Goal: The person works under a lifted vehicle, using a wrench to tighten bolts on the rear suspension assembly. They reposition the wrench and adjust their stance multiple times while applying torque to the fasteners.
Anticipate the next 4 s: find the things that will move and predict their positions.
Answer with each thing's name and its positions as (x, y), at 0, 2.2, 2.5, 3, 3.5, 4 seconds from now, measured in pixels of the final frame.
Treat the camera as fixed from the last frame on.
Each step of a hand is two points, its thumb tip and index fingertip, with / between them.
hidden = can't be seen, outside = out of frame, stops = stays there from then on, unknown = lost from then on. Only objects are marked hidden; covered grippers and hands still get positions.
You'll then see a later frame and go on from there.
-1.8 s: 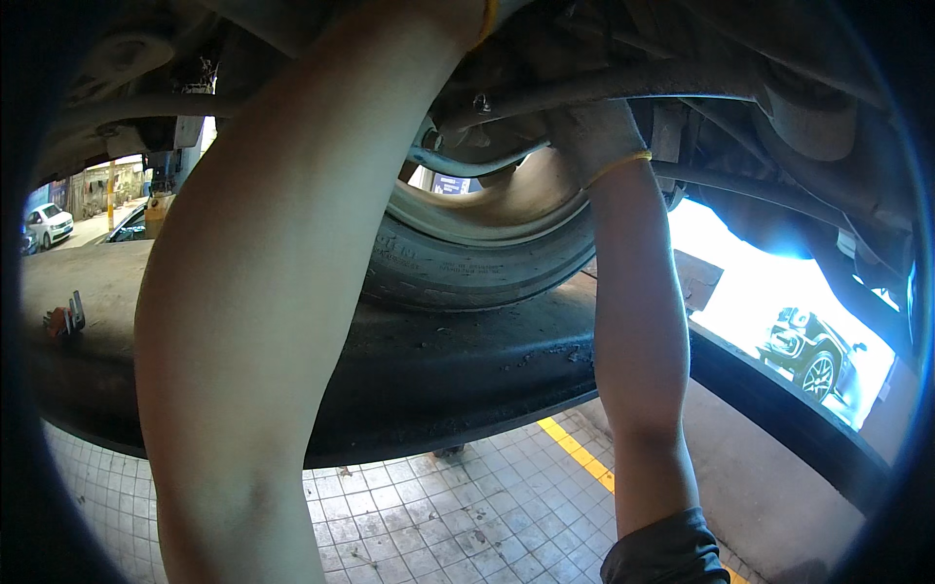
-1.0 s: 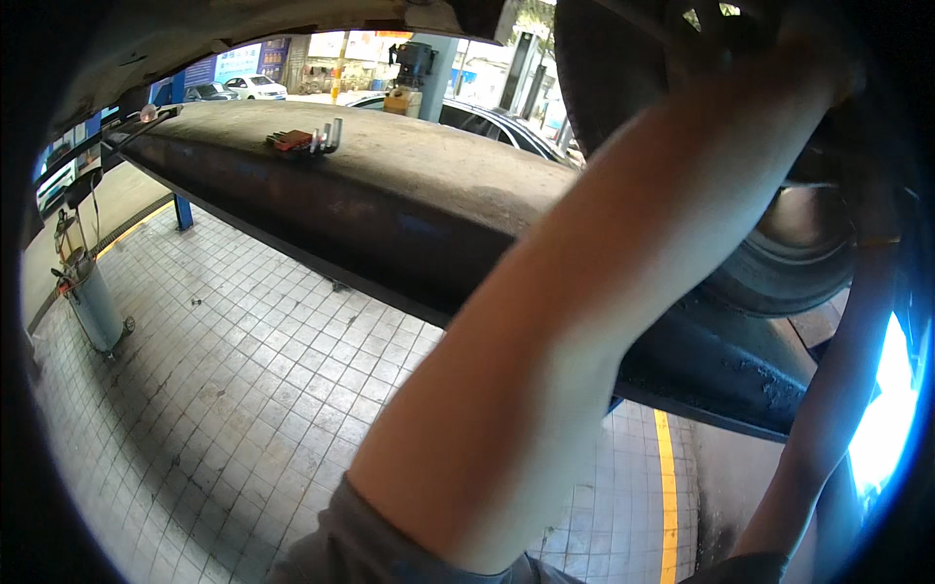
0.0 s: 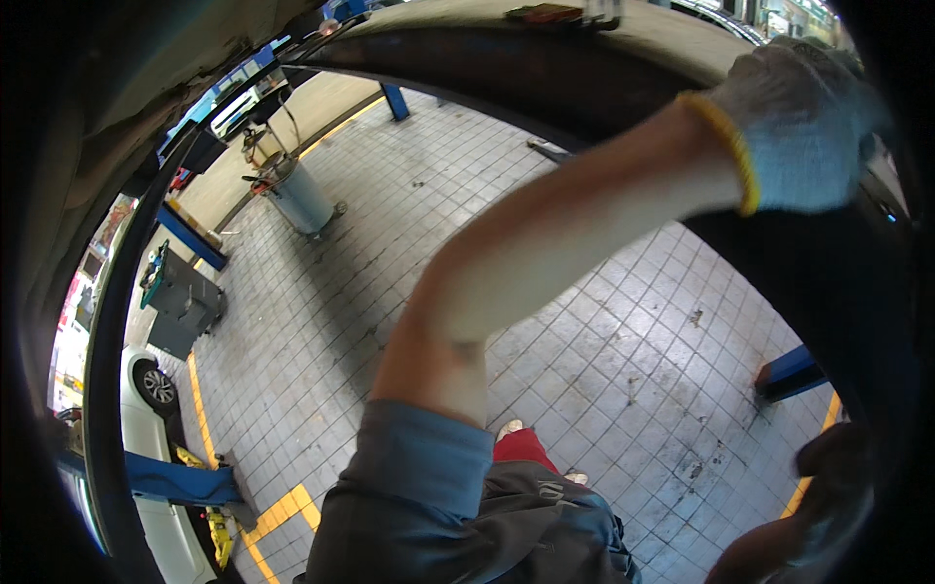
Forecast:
left hand: (859, 157)/(855, 107) (270, 108)/(272, 111) (297, 46)/(299, 42) (348, 36)/(353, 31) (314, 123)/(321, 118) (333, 235)/(335, 236)
right hand: (804, 459)/(820, 434) (395, 252)/(401, 252) (395, 213)/(397, 215) (342, 246)/(339, 248) (341, 280)/(343, 287) (329, 241)/(339, 243)

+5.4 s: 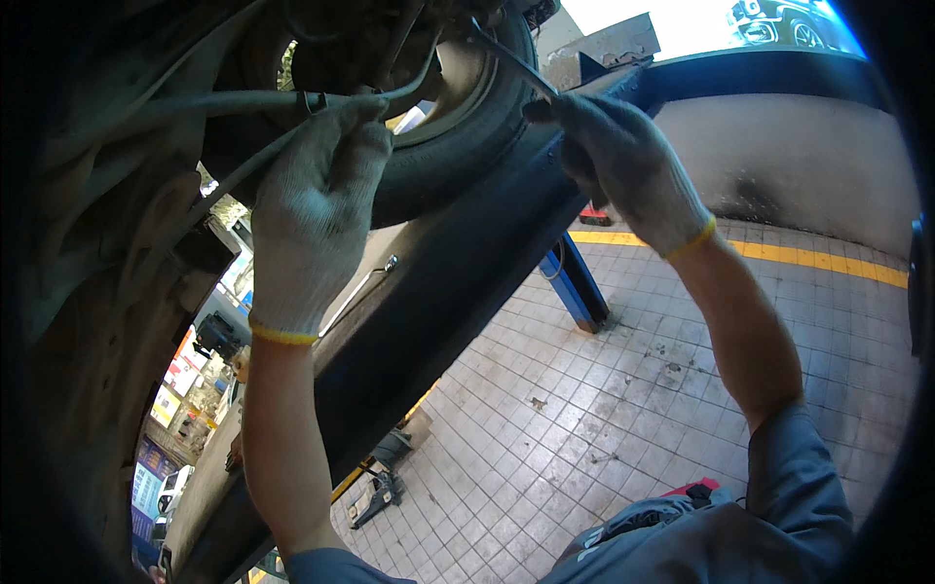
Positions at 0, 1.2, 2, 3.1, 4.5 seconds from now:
left hand: (380, 146)/(372, 117) (280, 34)/(276, 17) (224, 74)/(214, 48) (222, 67)/(192, 60) unknown
right hand: (557, 160)/(544, 129) (363, 20)/(354, 18) outside/(310, 0) outside/(292, 3) unknown

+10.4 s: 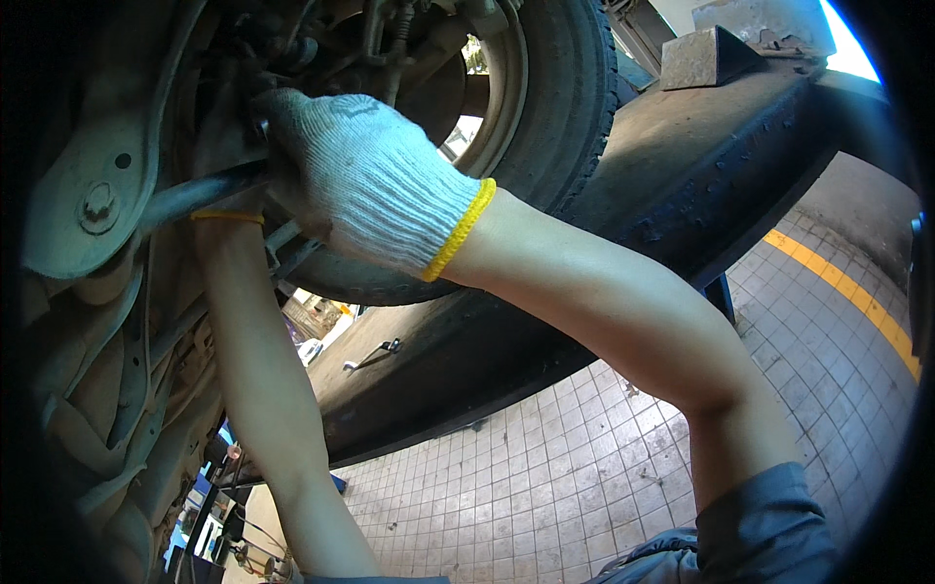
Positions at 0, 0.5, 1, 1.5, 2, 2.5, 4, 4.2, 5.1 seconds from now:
open-end combination wrench: (257, 105) (258, 83) (260, 60) (256, 59) (275, 107) (310, 140) (637, 554) (550, 577) (376, 568)
left hand: (261, 123)/(242, 107) (253, 155)/(231, 125) (243, 130)/(223, 113) (233, 124)/(219, 111) (228, 107)/(221, 94) (243, 138)/(223, 121) outside outside outside
right hand: (278, 185)/(295, 143) (259, 183)/(249, 120) (247, 164)/(236, 118) (270, 160)/(271, 125) (343, 158)/(327, 131) (370, 198)/(375, 156) (645, 562)/(653, 560) (561, 583)/(565, 583) (376, 572)/(382, 574)

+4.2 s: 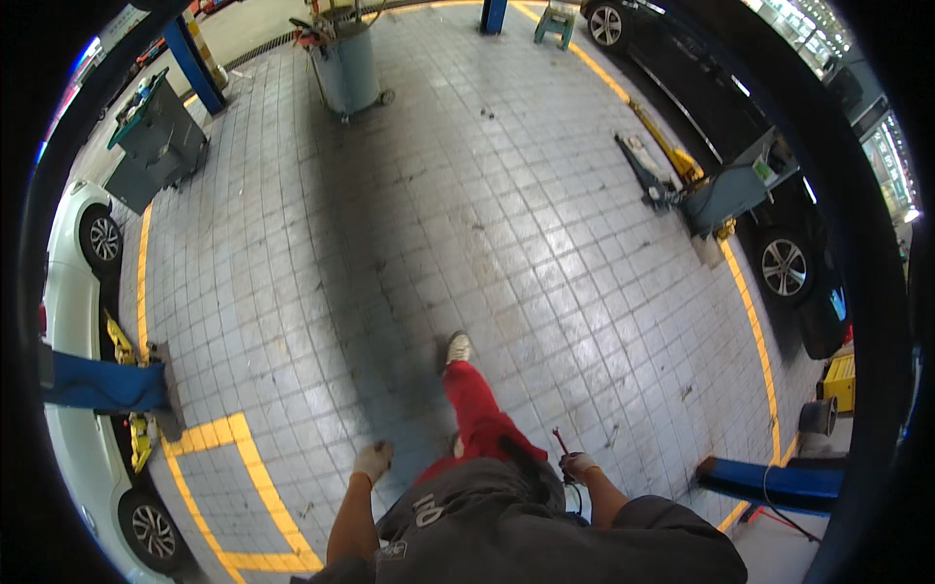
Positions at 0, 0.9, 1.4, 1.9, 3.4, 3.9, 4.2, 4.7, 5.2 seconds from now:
open-end combination wrench: (562, 445) (466, 167) (490, 171) (499, 139) (456, 43) (433, 86) (467, 147) (573, 431) (630, 579)
thin metal hex key: hidden hidden hidden hidden outside (426, 62) (462, 109) (539, 304) (606, 546)
left hand: (389, 446)/(386, 454) (309, 224)/(312, 231) outside outside outside (441, 45)/(453, 60) (465, 98)/(462, 121) (540, 326)/(536, 343) (595, 526)/(605, 538)
right hand: (560, 464)/(560, 467) (463, 174)/(465, 183) (480, 189)/(487, 189) (479, 139)/(479, 146) (437, 43)/(434, 46) (413, 75)/(409, 81) (440, 137)/(431, 137) (546, 383)/(548, 371) (604, 573)/(610, 560)

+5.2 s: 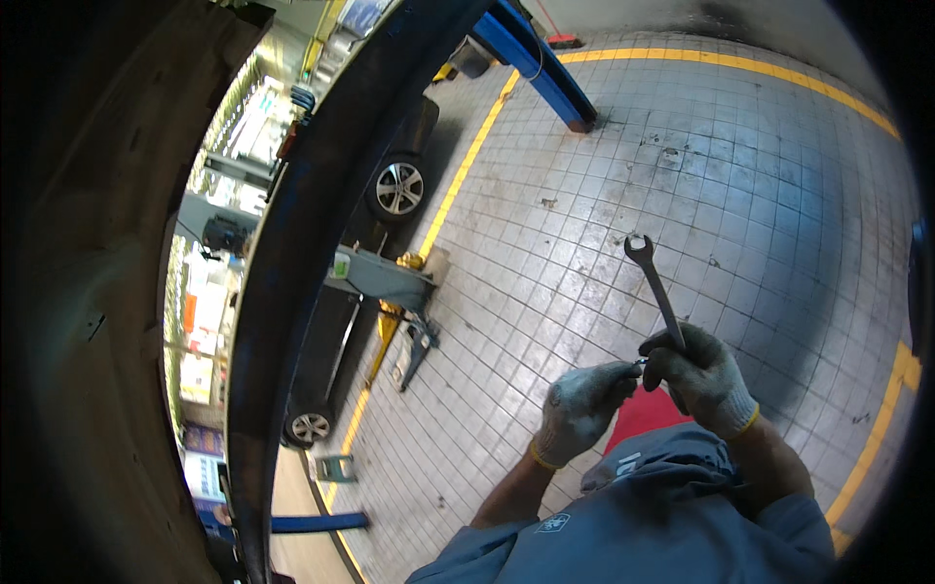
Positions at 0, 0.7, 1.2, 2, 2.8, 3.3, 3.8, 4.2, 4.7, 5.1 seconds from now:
open-end combination wrench: (660, 295) (682, 44) outside outside outside outside outside outside hidden hidden
thin metal hex key: (640, 362) (667, 84) outside hidden hidden hidden hidden hidden hidden hidden
left hand: (631, 381)/(637, 361) (670, 92)/(676, 103) outside unknown
right hand: (662, 353)/(651, 347) (692, 62)/(682, 75) outside/(623, 12) outside/(612, 5) outside/(607, 2) outside/(607, 1) outside outside unknown

